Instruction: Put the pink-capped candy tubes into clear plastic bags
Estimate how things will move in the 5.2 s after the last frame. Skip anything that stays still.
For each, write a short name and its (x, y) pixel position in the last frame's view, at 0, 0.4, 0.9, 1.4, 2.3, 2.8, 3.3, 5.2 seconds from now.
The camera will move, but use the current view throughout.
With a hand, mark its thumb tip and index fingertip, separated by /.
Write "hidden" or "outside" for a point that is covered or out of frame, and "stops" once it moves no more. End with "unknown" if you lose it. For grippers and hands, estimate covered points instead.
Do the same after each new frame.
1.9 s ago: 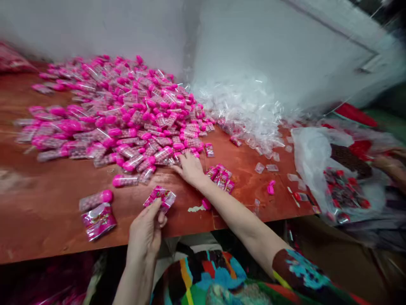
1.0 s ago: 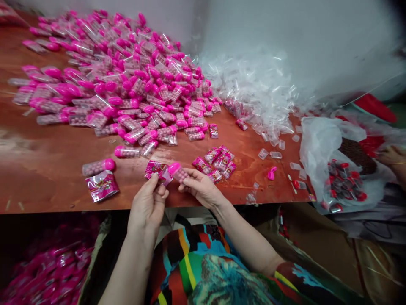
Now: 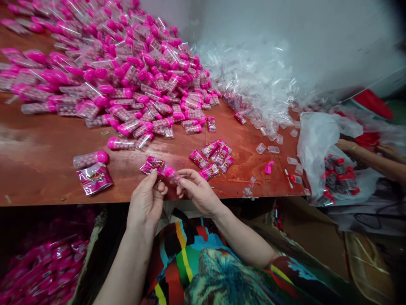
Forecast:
pink-capped candy tube: (173, 175) (180, 173) (174, 178) (176, 178) (176, 180) (196, 164) (199, 160) (199, 160)
pink-capped candy tube: (193, 129) (193, 129) (193, 129) (193, 129) (193, 129) (193, 129) (190, 126) (180, 171)
pink printed plastic sleeve: (159, 169) (164, 170) (159, 171) (162, 168) (169, 173) (194, 163) (199, 160) (199, 160)
left hand: (160, 170)/(158, 176) (162, 169)/(158, 178) (167, 170)/(167, 179) (172, 170)/(171, 188) (179, 177)/(178, 194) (174, 175)/(176, 178) unknown
right hand: (180, 181)/(178, 175) (181, 183)/(178, 174) (176, 190)/(170, 179) (180, 181)/(177, 173) (181, 178)/(179, 172) (203, 165)/(200, 160) (187, 126)/(195, 126) (173, 182)/(178, 170)

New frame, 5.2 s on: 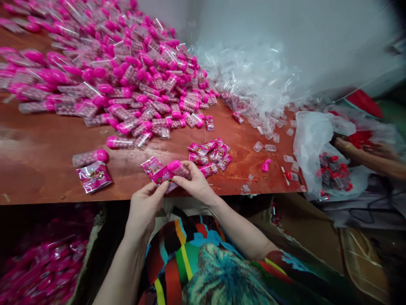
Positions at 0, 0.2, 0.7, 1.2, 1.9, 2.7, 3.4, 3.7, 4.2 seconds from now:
pink-capped candy tube: (179, 169) (179, 170) (184, 167) (177, 181) (179, 186) (176, 186) (178, 186) (178, 188) (193, 172)
left hand: (171, 182)/(167, 190) (173, 179)/(167, 193) (163, 177)/(155, 190) (159, 175)/(153, 192) (159, 176)/(155, 191) (166, 176)/(169, 190) (172, 178)/(175, 190) (173, 182)/(178, 195) (167, 180)/(163, 193)
right hand: (172, 179)/(177, 168) (172, 179)/(177, 167) (183, 168)/(183, 167) (178, 183)/(175, 182) (177, 189)/(176, 185) (174, 194)/(176, 173) (176, 196)/(174, 178) (177, 195)/(173, 175) (190, 177)/(191, 165)

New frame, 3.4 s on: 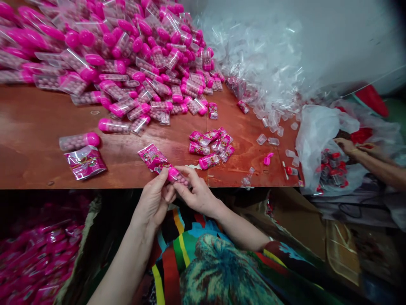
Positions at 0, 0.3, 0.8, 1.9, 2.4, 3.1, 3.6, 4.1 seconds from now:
pink-capped candy tube: (178, 177) (178, 179) (195, 163) (181, 179) (183, 180) (180, 181) (177, 179) (172, 179)
pink printed plastic sleeve: (160, 166) (162, 169) (162, 171) (168, 169) (169, 173) (170, 173) (168, 172) (164, 173)
left hand: (171, 168)/(174, 181) (173, 172)/(177, 186) (166, 170)/(161, 183) (168, 170)/(172, 183) (177, 174)/(177, 185) (182, 175)/(180, 186) (180, 176)/(182, 185) (173, 172)/(176, 185)
right hand: (176, 187)/(173, 168) (177, 186)/(172, 164) (191, 168)/(192, 155) (184, 179)/(177, 167) (177, 191)/(179, 169) (175, 193)/(176, 166) (184, 183)/(179, 167) (178, 181)/(175, 169)

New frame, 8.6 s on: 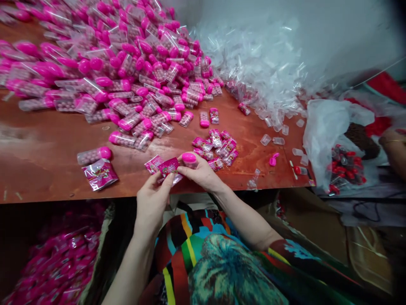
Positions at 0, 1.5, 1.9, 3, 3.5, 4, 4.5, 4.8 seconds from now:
pink-capped candy tube: (190, 160) (179, 182) (182, 185) (184, 189) (186, 183) (186, 186) (185, 193) (183, 188)
pink printed plastic sleeve: (169, 168) (164, 174) (164, 175) (170, 177) (172, 182) (172, 180) (169, 182) (169, 178)
right hand: (176, 169)/(178, 160) (177, 194)/(175, 172) (178, 197)/(178, 176) (188, 184)/(180, 176) (191, 181)/(187, 168) (191, 189)/(187, 173) (186, 193)/(184, 176) (188, 192)/(185, 175)

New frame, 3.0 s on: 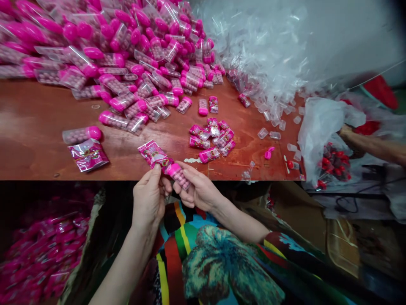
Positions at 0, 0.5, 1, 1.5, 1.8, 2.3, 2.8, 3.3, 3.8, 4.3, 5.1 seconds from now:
pink-capped candy tube: (178, 175) (180, 170) (180, 172) (178, 179) (176, 174) (173, 165) (175, 160) (172, 163) (179, 159) (186, 149) hidden
pink printed plastic sleeve: (163, 163) (166, 168) (166, 166) (162, 167) (162, 163) (170, 161) (174, 159) (172, 163) (180, 160) (186, 149) hidden
left hand: (163, 165)/(166, 177) (168, 168)/(169, 176) (167, 166)/(168, 174) (177, 169)/(178, 181) (176, 167)/(180, 181) (182, 169)/(179, 182) (175, 157)/(173, 158) (171, 157)/(166, 151) (180, 154)/(170, 146) (170, 154)/(165, 142) (148, 169)/(151, 160)
right hand: (182, 170)/(174, 162) (186, 167)/(182, 155) (185, 175)/(182, 160) (180, 178)/(178, 163) (182, 177)/(180, 161) (179, 175)/(174, 155) (183, 168)/(176, 153) (180, 171)/(174, 158) (184, 165)/(180, 159) (202, 151)/(198, 139) (126, 124)/(135, 119)

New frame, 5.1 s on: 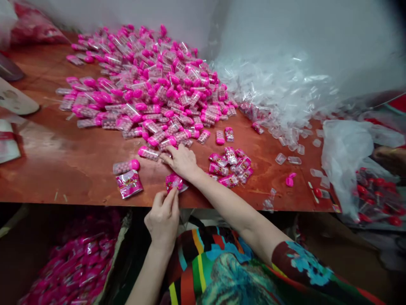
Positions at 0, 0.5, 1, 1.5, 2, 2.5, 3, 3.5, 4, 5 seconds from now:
pink-capped candy tube: (166, 157) (198, 179) (205, 187) (207, 195) (211, 189) (205, 205) (203, 206) (205, 206) (204, 209) (201, 200)
pink printed plastic sleeve: (176, 183) (183, 187) (190, 190) (192, 201) (191, 199) (188, 197) (189, 198) (194, 196) (192, 198) (197, 197)
right hand: (161, 156)/(166, 151) (191, 182)/(192, 175) (196, 198)/(197, 183) (197, 203)/(197, 191) (207, 189)/(206, 182) (204, 205)/(200, 195) (202, 209)/(197, 194) (204, 209)/(198, 192) (207, 212)/(202, 196) (204, 210)/(198, 192)

